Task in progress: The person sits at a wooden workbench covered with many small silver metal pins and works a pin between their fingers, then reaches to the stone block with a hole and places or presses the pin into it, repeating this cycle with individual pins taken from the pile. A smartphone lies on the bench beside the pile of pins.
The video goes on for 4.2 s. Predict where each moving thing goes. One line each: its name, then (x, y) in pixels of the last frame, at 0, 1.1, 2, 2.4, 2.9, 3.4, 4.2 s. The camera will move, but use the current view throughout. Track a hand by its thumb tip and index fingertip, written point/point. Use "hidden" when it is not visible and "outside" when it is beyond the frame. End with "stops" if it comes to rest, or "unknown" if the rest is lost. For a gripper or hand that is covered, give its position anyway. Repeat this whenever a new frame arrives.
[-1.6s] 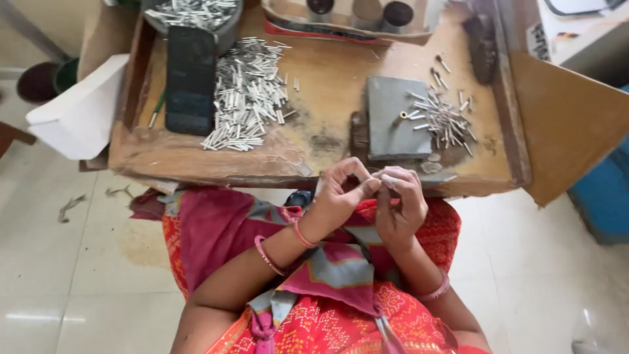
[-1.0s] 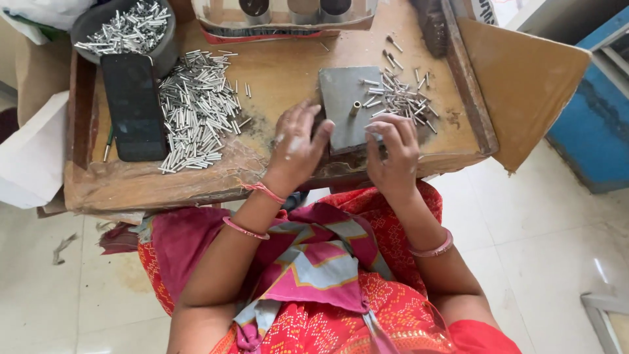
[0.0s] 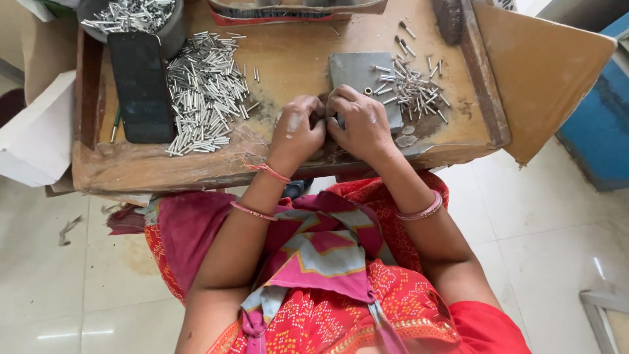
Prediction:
left hand: (320, 119)/(319, 112) (351, 170)/(348, 174) (296, 135)/(297, 130) (337, 169)/(343, 162) (344, 167)/(347, 164) (353, 172)/(354, 169) (351, 177)/(354, 172)
right hand: (330, 122)/(332, 110) (356, 181)/(365, 172) (353, 184)/(357, 179) (347, 188)/(353, 180) (345, 193)/(348, 186) (348, 195)/(353, 186) (344, 198)/(342, 188)

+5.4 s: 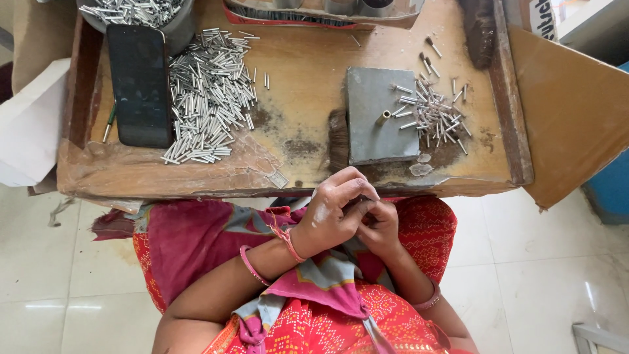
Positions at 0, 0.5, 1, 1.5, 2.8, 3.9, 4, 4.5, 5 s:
left hand: (366, 204)/(371, 196) (369, 207)/(372, 199) (372, 207)/(374, 200) (365, 202)/(371, 197) (366, 211)/(370, 206) (368, 212)/(364, 209) (369, 214)/(365, 209) (371, 214)/(366, 212) (378, 214)/(370, 212)
right hand: (350, 217)/(353, 212) (349, 219)/(352, 219) (350, 223)/(352, 222) (388, 209)/(384, 206) (388, 214)/(388, 208) (379, 216)/(380, 211) (378, 217)/(381, 210) (377, 217)/(382, 210) (377, 212)/(386, 205)

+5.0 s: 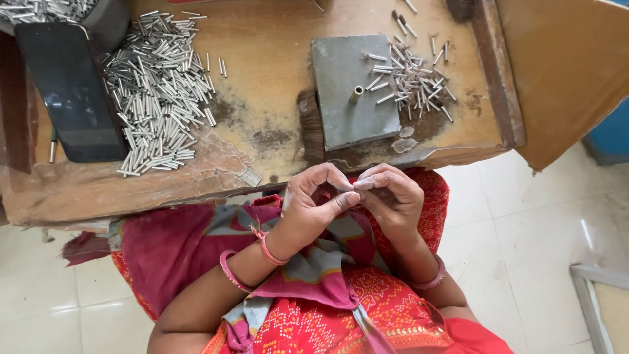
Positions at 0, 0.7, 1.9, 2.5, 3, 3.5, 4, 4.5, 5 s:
left hand: (356, 196)/(347, 195) (365, 195)/(355, 191) (349, 180)/(345, 191) (351, 189)/(344, 192) (353, 191)/(345, 200) (355, 201)/(344, 199) (351, 192)/(338, 190) stops
right hand: (355, 193)/(364, 185) (360, 193)/(369, 185) (358, 193)/(362, 172) (365, 189)/(366, 185) (365, 192)/(372, 188) (360, 198)/(367, 193) (355, 191)/(359, 187) (354, 194)/(358, 189) (361, 193)/(367, 187)

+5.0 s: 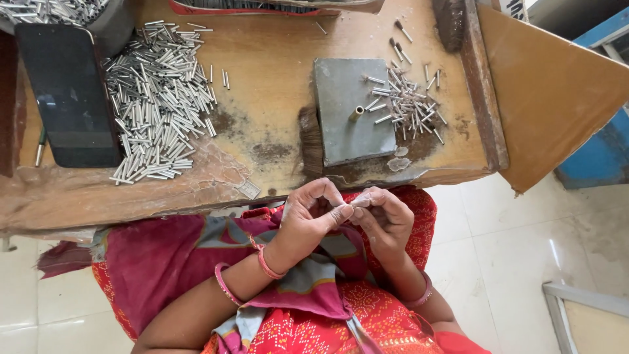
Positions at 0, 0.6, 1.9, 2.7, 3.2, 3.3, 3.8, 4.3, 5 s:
right hand: (357, 209)/(363, 203) (357, 209)/(361, 200) (350, 209)/(354, 203) (352, 210)/(355, 199) (352, 212)/(354, 200) (352, 213)/(354, 199) (352, 213)/(355, 201) (340, 227)/(353, 194) (352, 209)/(354, 202)

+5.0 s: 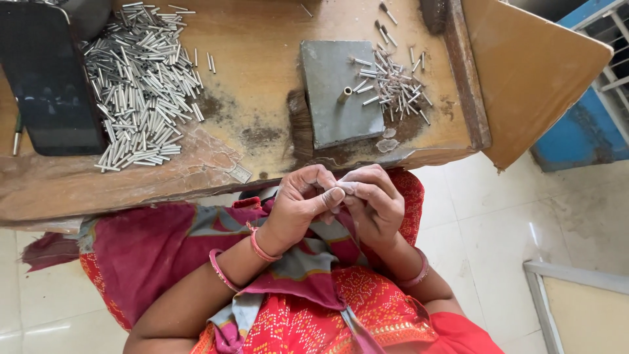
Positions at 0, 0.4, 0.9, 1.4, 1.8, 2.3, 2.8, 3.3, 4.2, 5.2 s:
left hand: (339, 191)/(332, 195) (307, 159)/(300, 160) (296, 149)/(290, 144) (300, 140)/(299, 133) (296, 55)/(288, 56) (269, 80)/(288, 73) (290, 144)/(288, 126) (291, 148)/(293, 133) (298, 143)/(298, 133) (298, 149)/(297, 132)
right hand: (342, 192)/(344, 185) (390, 116)/(383, 115) (338, 130)/(339, 127) (387, 76)/(398, 67) (306, 145)/(304, 138) (297, 135)/(294, 123) (300, 142)/(297, 128) (306, 140)/(303, 132) (310, 146)/(308, 137) (308, 150)/(308, 142)

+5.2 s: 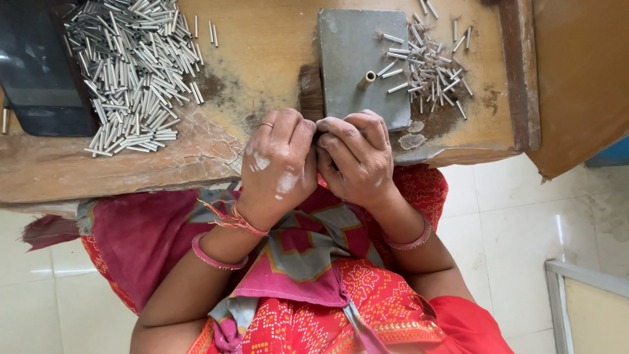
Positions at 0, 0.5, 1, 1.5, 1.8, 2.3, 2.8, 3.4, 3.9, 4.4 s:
right hand: (323, 146)/(324, 138) (325, 146)/(323, 138) (323, 147)/(321, 138) (322, 148)/(321, 138) (321, 147)/(322, 137) (322, 148)/(321, 136) (323, 147)/(322, 139) (332, 145)/(332, 142) (369, 154)/(375, 153) (341, 175)/(343, 152)

